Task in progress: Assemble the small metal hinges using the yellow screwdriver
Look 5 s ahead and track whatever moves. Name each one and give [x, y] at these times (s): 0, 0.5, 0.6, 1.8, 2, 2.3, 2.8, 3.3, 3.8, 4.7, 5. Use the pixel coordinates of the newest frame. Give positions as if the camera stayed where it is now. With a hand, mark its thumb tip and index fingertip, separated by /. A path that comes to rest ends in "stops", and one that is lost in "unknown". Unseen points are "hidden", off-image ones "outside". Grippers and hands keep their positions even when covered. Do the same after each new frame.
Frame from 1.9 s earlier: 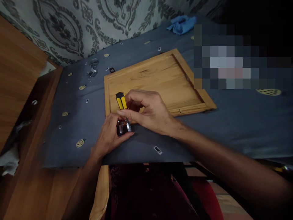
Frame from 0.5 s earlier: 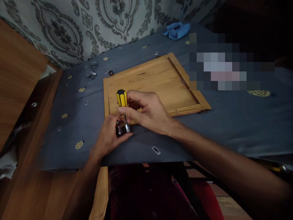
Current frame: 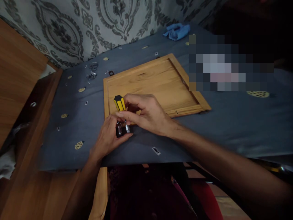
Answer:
yellow and black screwdriver: [122, 108] [121, 110] [120, 110] [124, 102] [123, 105] [122, 107] [123, 109] [129, 98] [125, 104] [121, 110] [121, 110]
right hand: [115, 113]/[128, 116] [113, 118]/[124, 117] [114, 119]/[123, 120] [116, 105]/[129, 110] [117, 107]/[127, 113] [115, 109]/[126, 114] [115, 110]/[129, 114] [117, 102]/[134, 105] [117, 106]/[129, 109] [115, 113]/[124, 116] [113, 114]/[126, 115]

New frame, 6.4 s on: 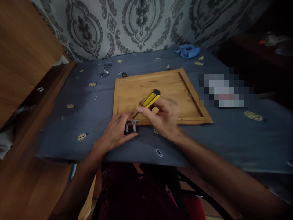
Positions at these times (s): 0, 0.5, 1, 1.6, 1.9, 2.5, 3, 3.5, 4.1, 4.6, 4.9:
yellow and black screwdriver: [145, 105] [142, 106] [140, 108] [140, 108] [140, 108] [143, 106] [140, 109] [142, 107] [143, 107] [142, 111] [142, 110]
right hand: [134, 105]/[146, 113] [131, 107]/[145, 113] [131, 109]/[141, 114] [131, 111]/[141, 115] [130, 112]/[139, 114] [134, 107]/[144, 114] [134, 110]/[144, 116] [135, 106]/[143, 113] [134, 109]/[135, 110] [133, 114]/[146, 118] [133, 113]/[146, 117]

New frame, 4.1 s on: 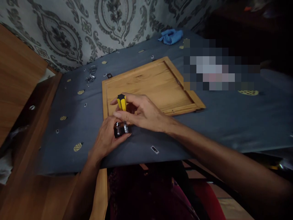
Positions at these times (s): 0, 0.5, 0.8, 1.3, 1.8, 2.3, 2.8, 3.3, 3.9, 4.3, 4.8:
yellow and black screwdriver: [123, 108] [121, 114] [121, 112] [123, 106] [121, 109] [123, 111] [123, 112] [120, 113] [121, 111] [128, 98] [125, 99]
right hand: [113, 113]/[117, 113] [109, 120]/[127, 119] [110, 118]/[127, 118] [113, 108]/[129, 113] [113, 112]/[126, 116] [112, 117]/[131, 115] [112, 117]/[134, 113] [113, 118]/[127, 117] [112, 114]/[128, 115] [114, 101]/[132, 104] [114, 101]/[130, 104]

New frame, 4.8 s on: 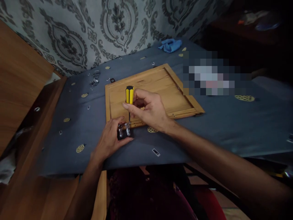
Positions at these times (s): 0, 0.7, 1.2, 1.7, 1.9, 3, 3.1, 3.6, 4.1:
yellow and black screwdriver: [130, 103] [134, 97] [149, 97] [143, 103] [140, 100] stops
left hand: [133, 137]/[125, 118] [101, 142]/[88, 130] [90, 141]/[84, 133] [95, 142]/[93, 134] [97, 140]/[94, 132] [91, 86]/[88, 84] [91, 86]/[88, 84] [92, 88]/[90, 85] [93, 85]/[90, 82]
right hand: [119, 105]/[133, 107] [125, 95]/[133, 95] [147, 90]/[151, 87] [147, 103]/[148, 99] [145, 99]/[146, 97] [168, 81]/[166, 85] stops

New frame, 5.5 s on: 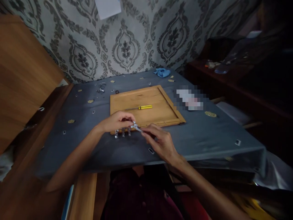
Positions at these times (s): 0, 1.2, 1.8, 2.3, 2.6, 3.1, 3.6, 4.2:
left hand: [134, 124]/[134, 125] [138, 138]/[135, 127] [136, 135]/[134, 129] [137, 136]/[136, 127] [137, 135]/[136, 126] [138, 136]/[136, 125] [137, 138]/[133, 126] [137, 134]/[135, 126]
right hand: [142, 132]/[137, 130] [133, 133]/[136, 139] [141, 131]/[137, 132] [143, 133]/[137, 131] [144, 132]/[137, 131] [142, 134]/[136, 132] stops

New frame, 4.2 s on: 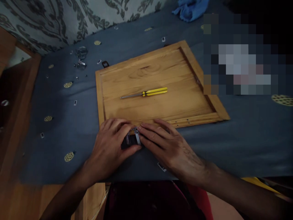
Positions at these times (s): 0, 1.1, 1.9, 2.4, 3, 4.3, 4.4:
left hand: [138, 141]/[135, 129] [138, 141]/[136, 128] [138, 141]/[136, 129] [136, 141]/[136, 130] [136, 141]/[135, 131] [83, 92]/[83, 90] [78, 91]/[80, 88]

